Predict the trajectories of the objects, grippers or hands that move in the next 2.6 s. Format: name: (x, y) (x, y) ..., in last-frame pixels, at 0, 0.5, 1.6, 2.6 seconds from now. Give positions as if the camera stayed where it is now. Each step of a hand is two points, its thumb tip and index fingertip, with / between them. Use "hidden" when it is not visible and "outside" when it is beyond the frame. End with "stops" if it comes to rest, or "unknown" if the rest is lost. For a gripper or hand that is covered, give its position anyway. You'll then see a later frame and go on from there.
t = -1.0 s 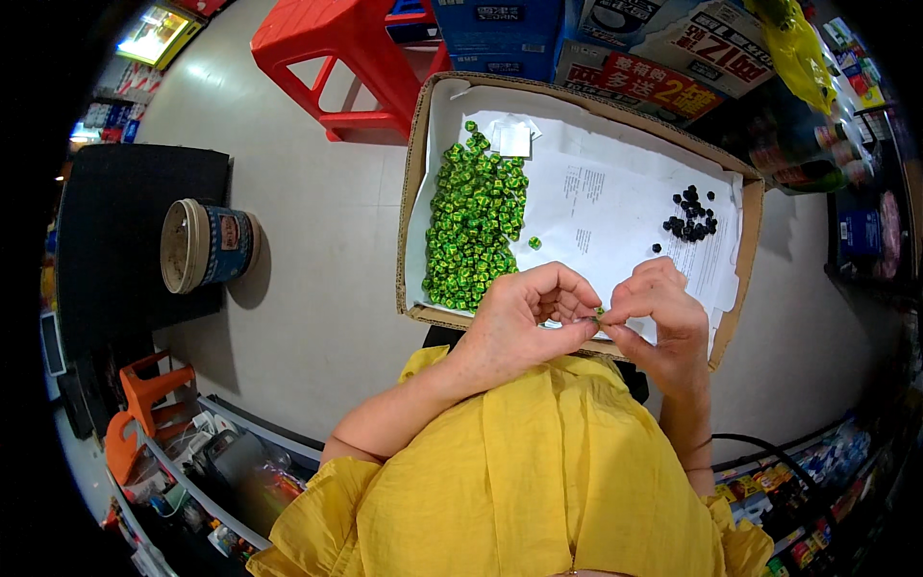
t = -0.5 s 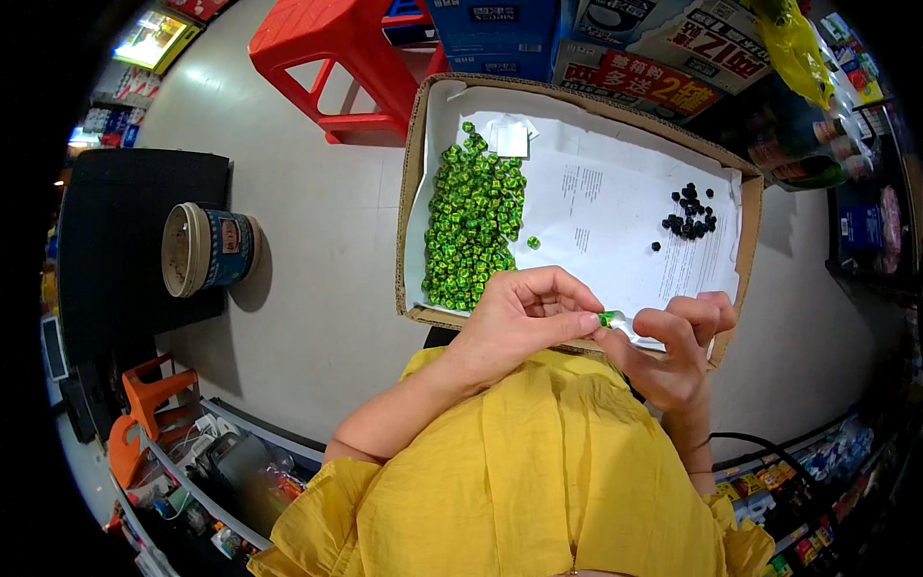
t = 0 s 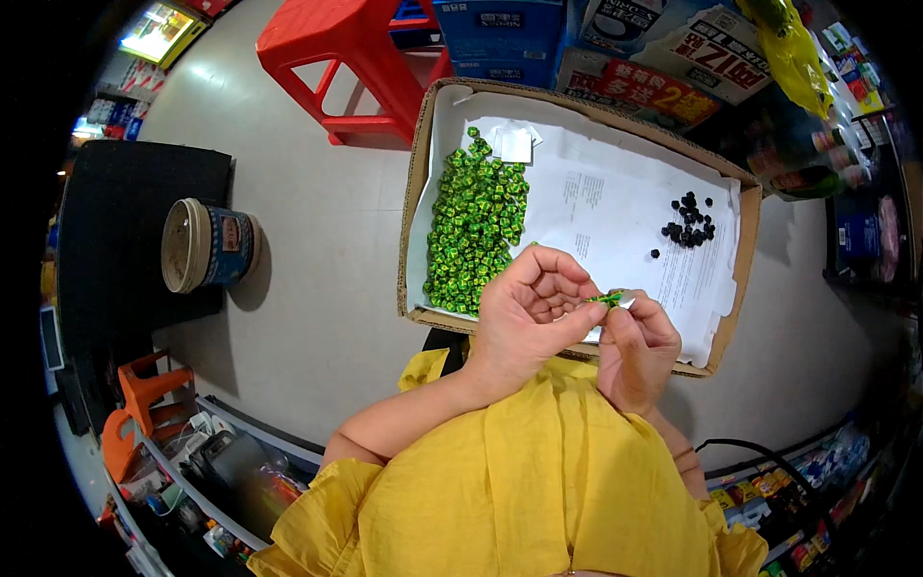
small green foil-wrapped piece: (610, 300) (594, 299) (576, 289) (572, 309)
left hand: (596, 313)/(578, 275) (590, 304)/(570, 263) (571, 302)/(565, 285) (561, 321)/(558, 302)
right hand: (604, 314)/(613, 303) (605, 312)/(610, 293) (588, 307)/(589, 292) (578, 319)/(575, 293)

